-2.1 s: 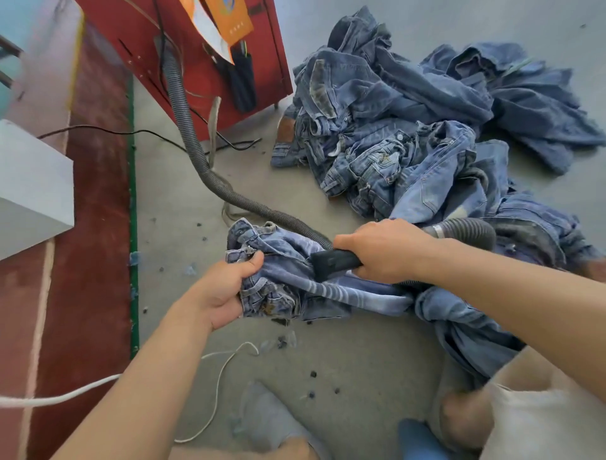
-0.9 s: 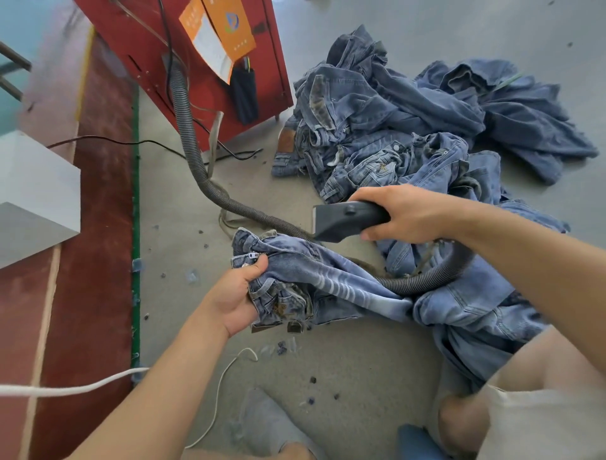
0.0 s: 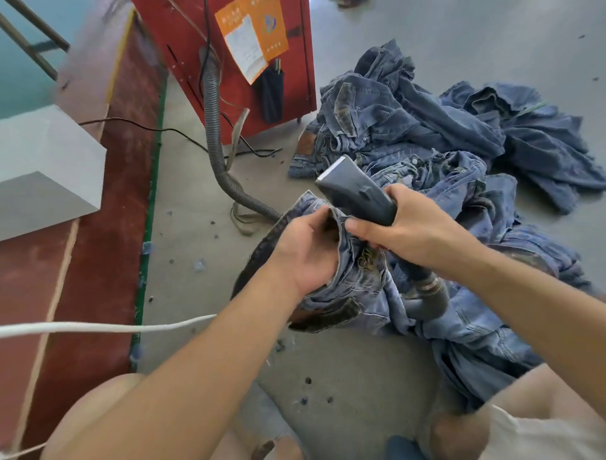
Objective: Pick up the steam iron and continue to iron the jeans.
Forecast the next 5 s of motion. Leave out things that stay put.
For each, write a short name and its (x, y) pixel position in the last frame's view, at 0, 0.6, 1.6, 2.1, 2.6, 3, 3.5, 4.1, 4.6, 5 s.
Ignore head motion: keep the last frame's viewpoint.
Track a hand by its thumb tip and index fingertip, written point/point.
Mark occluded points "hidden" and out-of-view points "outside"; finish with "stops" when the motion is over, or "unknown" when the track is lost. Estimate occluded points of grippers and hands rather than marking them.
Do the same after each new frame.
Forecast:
black handheld iron/trimmer with hose: (365, 197) (369, 194) (352, 228) (362, 189) (368, 251) (376, 239) (383, 235) (353, 240) (361, 218) (374, 222)
blue jeans with leather patch: (348, 277) (359, 279) (318, 279) (329, 268) (315, 273) (323, 282) (335, 272) (341, 283) (346, 275) (338, 276)
left hand: (333, 210)/(365, 211) (365, 263)/(370, 251) (270, 224)/(292, 234) (281, 191)/(331, 217) (278, 225)/(283, 228) (285, 281)/(275, 216) (299, 236)/(295, 222) (320, 236)/(320, 234) (311, 235)/(321, 224) (294, 225)/(303, 218)
right hand: (344, 223)/(373, 212) (361, 217)/(382, 192) (360, 251)/(354, 225) (351, 210)/(360, 186) (384, 271)/(384, 250) (386, 262)/(385, 241) (388, 255)/(392, 238) (362, 258)/(358, 242) (367, 238)/(373, 225) (377, 242)/(384, 228)

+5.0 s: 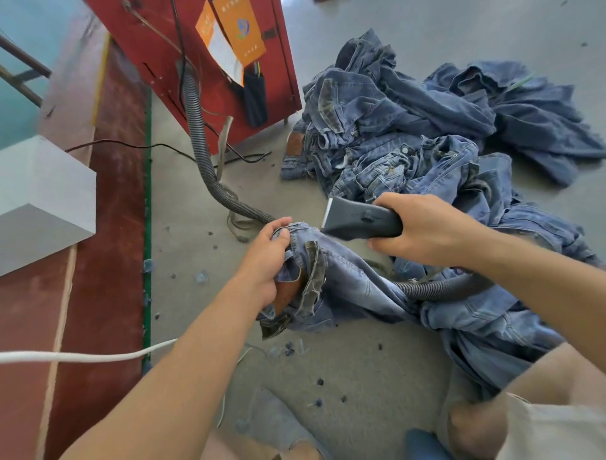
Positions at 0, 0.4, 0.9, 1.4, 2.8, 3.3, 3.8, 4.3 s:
black handheld iron/trimmer with hose: (365, 220) (371, 184) (371, 215) (348, 201) (347, 252) (330, 276) (327, 289) (376, 192)
blue jeans with leather patch: (336, 277) (331, 290) (333, 271) (334, 272) (326, 297) (319, 304) (314, 264) (337, 315)
left hand: (286, 230)/(294, 222) (295, 275)/(301, 242) (295, 236)/(301, 236) (296, 229)/(303, 226) (290, 236)/(308, 239) (280, 236)/(296, 237) (279, 239)/(297, 238) (305, 321)/(298, 321)
right hand: (370, 240)/(375, 225) (370, 209)/(384, 183) (369, 234)/(381, 223) (339, 215)/(365, 214) (347, 267)/(368, 251) (341, 290)/(343, 267) (344, 291)/(332, 276) (377, 216)/(388, 195)

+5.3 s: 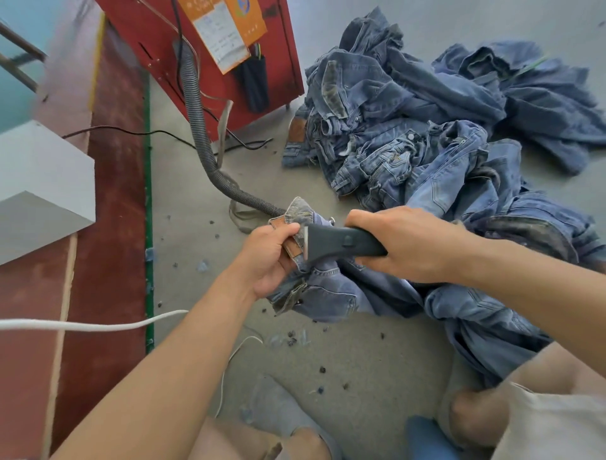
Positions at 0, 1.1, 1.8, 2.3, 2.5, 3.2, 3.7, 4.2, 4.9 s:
black handheld iron/trimmer with hose: (346, 242) (354, 214) (363, 209) (372, 199) (379, 198) (373, 184) (365, 192) (397, 167) (388, 180)
blue jeans with leather patch: (333, 285) (335, 270) (341, 267) (333, 261) (332, 260) (343, 273) (339, 268) (337, 259) (346, 258)
left hand: (298, 228)/(310, 225) (299, 216)/(312, 207) (314, 232)/(329, 220) (305, 239)/(320, 222) (302, 240)/(315, 221) (310, 234)/(326, 223) (306, 225)/(321, 216) (321, 225)/(350, 212) (325, 219)/(347, 223)
right hand: (356, 257)/(356, 238) (347, 230)/(366, 223) (357, 225)/(372, 219) (361, 215)/(373, 211) (375, 217)/(379, 214) (367, 201)/(381, 194) (359, 211)/(375, 203) (350, 197)/(386, 199) (383, 213)/(390, 210)

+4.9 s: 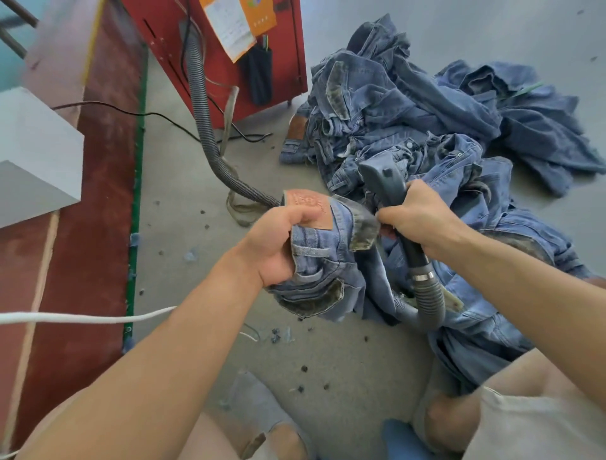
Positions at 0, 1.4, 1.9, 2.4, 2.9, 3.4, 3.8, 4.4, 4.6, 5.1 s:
black handheld iron/trimmer with hose: (388, 185) (349, 240) (329, 237) (339, 224) (367, 210) (370, 199) (367, 209) (369, 169) (363, 223) (362, 175)
blue jeans with leather patch: (341, 258) (325, 276) (327, 282) (323, 280) (326, 264) (328, 261) (327, 264) (311, 279) (311, 271) (317, 261)
left hand: (324, 218)/(345, 224) (285, 193)/(313, 209) (295, 191)/(337, 219) (302, 223)/(327, 226) (279, 236)/(309, 223) (280, 251)/(310, 236) (284, 259)/(313, 244) (254, 198)/(291, 219) (249, 195)/(287, 210) (276, 197)/(315, 212)
right hand: (381, 217)/(387, 215) (356, 258)/(353, 244) (335, 259)/(331, 242) (344, 249)/(331, 222) (372, 230)/(379, 223) (371, 220)/(388, 223) (375, 229)/(392, 232) (369, 198)/(367, 177) (370, 243)/(358, 227) (346, 207)/(365, 202)

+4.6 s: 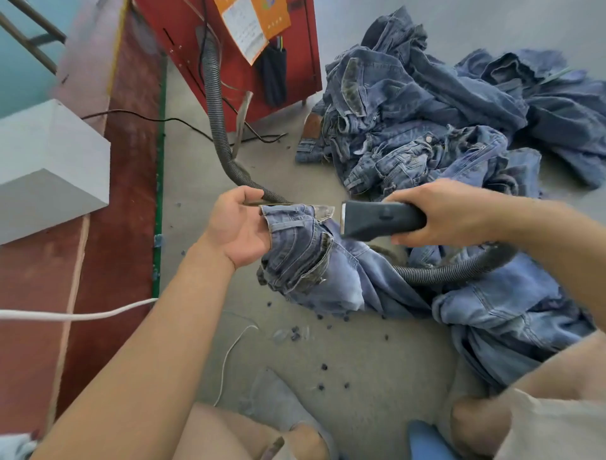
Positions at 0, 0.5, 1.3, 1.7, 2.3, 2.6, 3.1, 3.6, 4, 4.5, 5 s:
black handheld iron/trimmer with hose: (383, 219) (382, 170) (419, 158) (427, 153) (393, 207) (382, 204) (377, 178) (372, 191) (369, 187) (411, 150) (395, 194)
blue jeans with leather patch: (331, 268) (338, 259) (364, 243) (357, 241) (348, 252) (338, 261) (344, 256) (345, 259) (348, 260) (348, 249) (342, 257)
left hand: (269, 194)/(306, 208) (296, 195)/(335, 209) (360, 249)/(357, 246) (321, 193)/(348, 197) (299, 186)/(337, 200) (291, 188)/(322, 202) (300, 180)/(345, 201) (280, 167)/(351, 198) (286, 168)/(360, 195) (272, 162)/(349, 199) (310, 232)/(331, 227)
right hand: (392, 239)/(379, 223) (366, 203)/(386, 197) (402, 211)/(409, 196) (407, 184)/(420, 176) (394, 227)/(403, 211) (384, 229)/(384, 206) (371, 202)/(379, 182) (373, 213)/(376, 196) (366, 211)/(372, 192) (393, 188)/(410, 190) (404, 222)/(406, 204)

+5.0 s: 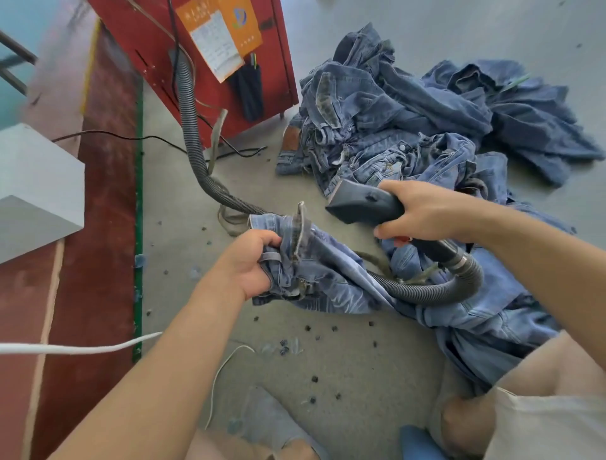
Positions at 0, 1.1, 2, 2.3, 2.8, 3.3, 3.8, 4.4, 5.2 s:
black handheld iron/trimmer with hose: (367, 205) (334, 218) (353, 172) (342, 142) (355, 205) (345, 244) (358, 230) (352, 257) (362, 234)
blue jeans with leather patch: (322, 268) (323, 270) (323, 304) (325, 313) (328, 291) (318, 292) (319, 285) (308, 293) (319, 287)
left hand: (289, 246)/(309, 240) (275, 222)/(298, 224) (256, 261)/(301, 276) (275, 277)/(302, 274) (271, 252)/(304, 258) (270, 245)/(299, 247) (268, 260)/(292, 257) (251, 241)/(274, 238) (252, 232)/(292, 237)
right hand: (378, 232)/(379, 214) (334, 243)/(337, 227) (357, 195)/(359, 178) (343, 171)/(340, 133) (367, 223)/(340, 194) (362, 250)/(327, 235) (375, 242)/(337, 220) (368, 263)/(331, 243) (376, 246)/(341, 221)

